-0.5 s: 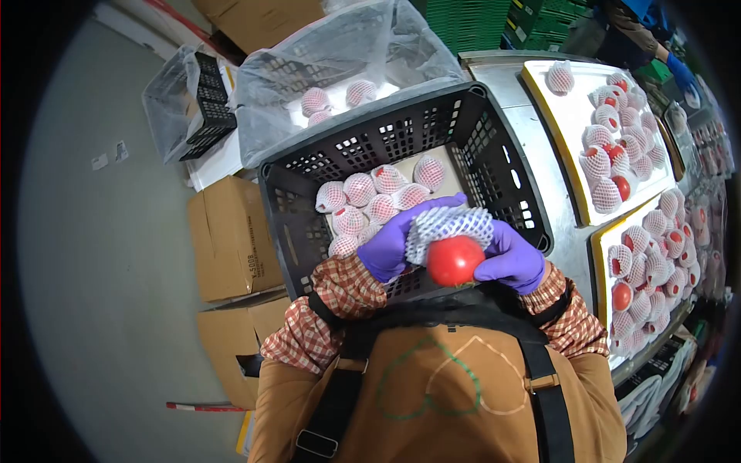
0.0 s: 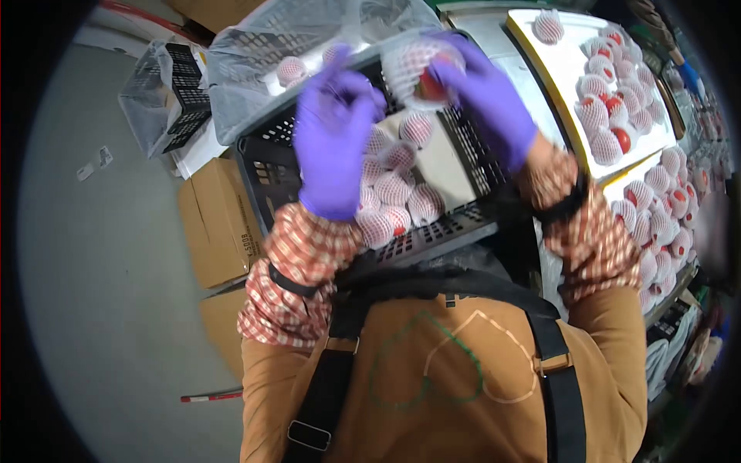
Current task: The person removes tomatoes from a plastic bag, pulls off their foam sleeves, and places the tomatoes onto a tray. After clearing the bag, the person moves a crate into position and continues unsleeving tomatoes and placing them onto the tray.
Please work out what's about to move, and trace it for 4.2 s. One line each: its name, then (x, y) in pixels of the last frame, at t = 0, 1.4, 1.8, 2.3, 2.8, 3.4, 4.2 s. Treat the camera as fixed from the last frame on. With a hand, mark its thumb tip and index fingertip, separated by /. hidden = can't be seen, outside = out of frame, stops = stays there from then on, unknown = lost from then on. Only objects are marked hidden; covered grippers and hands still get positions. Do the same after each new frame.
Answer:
red tomato: (398, 156) (411, 175) (395, 194) (379, 187) (398, 183) (481, 187) (511, 193)
white foam net sleeve: (398, 156) (409, 170) (405, 160) (450, 185) (483, 148) (450, 194) (504, 191)
left hand: (379, 102)/(347, 50) (422, 213)/(396, 144) (405, 216)/(383, 157) (346, 168)/(410, 169) (415, 213)/(403, 171) (419, 201)/(397, 144) (478, 213)/(494, 152)
right hand: (436, 66)/(423, 41) (424, 178)/(417, 150) (438, 165)/(428, 145) (493, 175)/(461, 152) (493, 189)/(483, 146) (520, 194)/(477, 166) (509, 224)/(532, 164)

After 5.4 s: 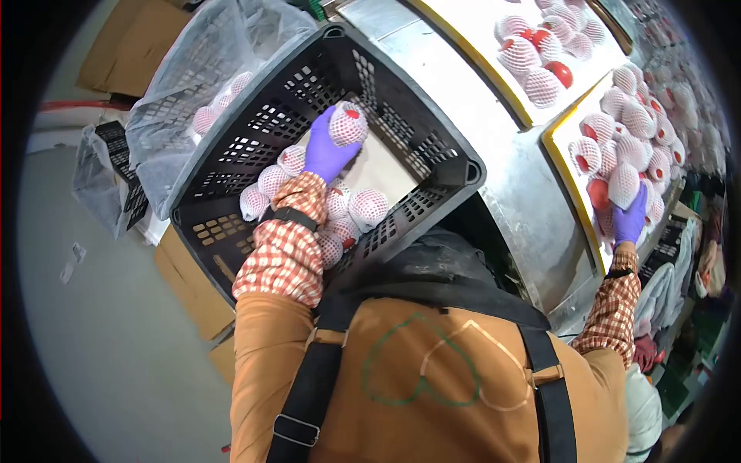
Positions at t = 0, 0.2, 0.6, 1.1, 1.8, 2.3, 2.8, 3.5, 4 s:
red tomato: (624, 185) (618, 184) (613, 178) (613, 181) (589, 116) (586, 143) stops
white foam net sleeve: (624, 185) (618, 184) (613, 178) (613, 181) (589, 116) (586, 143) stops
large red tomato: (347, 124) (351, 124) (346, 183) (328, 198) (338, 191) (324, 225) (263, 265) (302, 256) (256, 279)
white foam net sleeve: (347, 126) (349, 128) (347, 189) (327, 204) (340, 197) (319, 230) (246, 238) (287, 227) (329, 255)
left hand: (360, 142)/(334, 109) (359, 151)/(334, 101) (357, 205)/(319, 139) (338, 227)/(302, 158) (350, 217)/(315, 154) (339, 235)/(286, 174) (279, 275)/(255, 212) (332, 260)/(294, 203) (219, 275)/(267, 222)
right hand: (620, 199)/(642, 181) (625, 216)/(641, 195) (596, 196)/(612, 181) (606, 181)/(629, 176) (595, 130)/(612, 113) (322, 214)/(312, 173) (279, 218)/(264, 194) (308, 211)/(290, 189) (376, 210)/(343, 210)

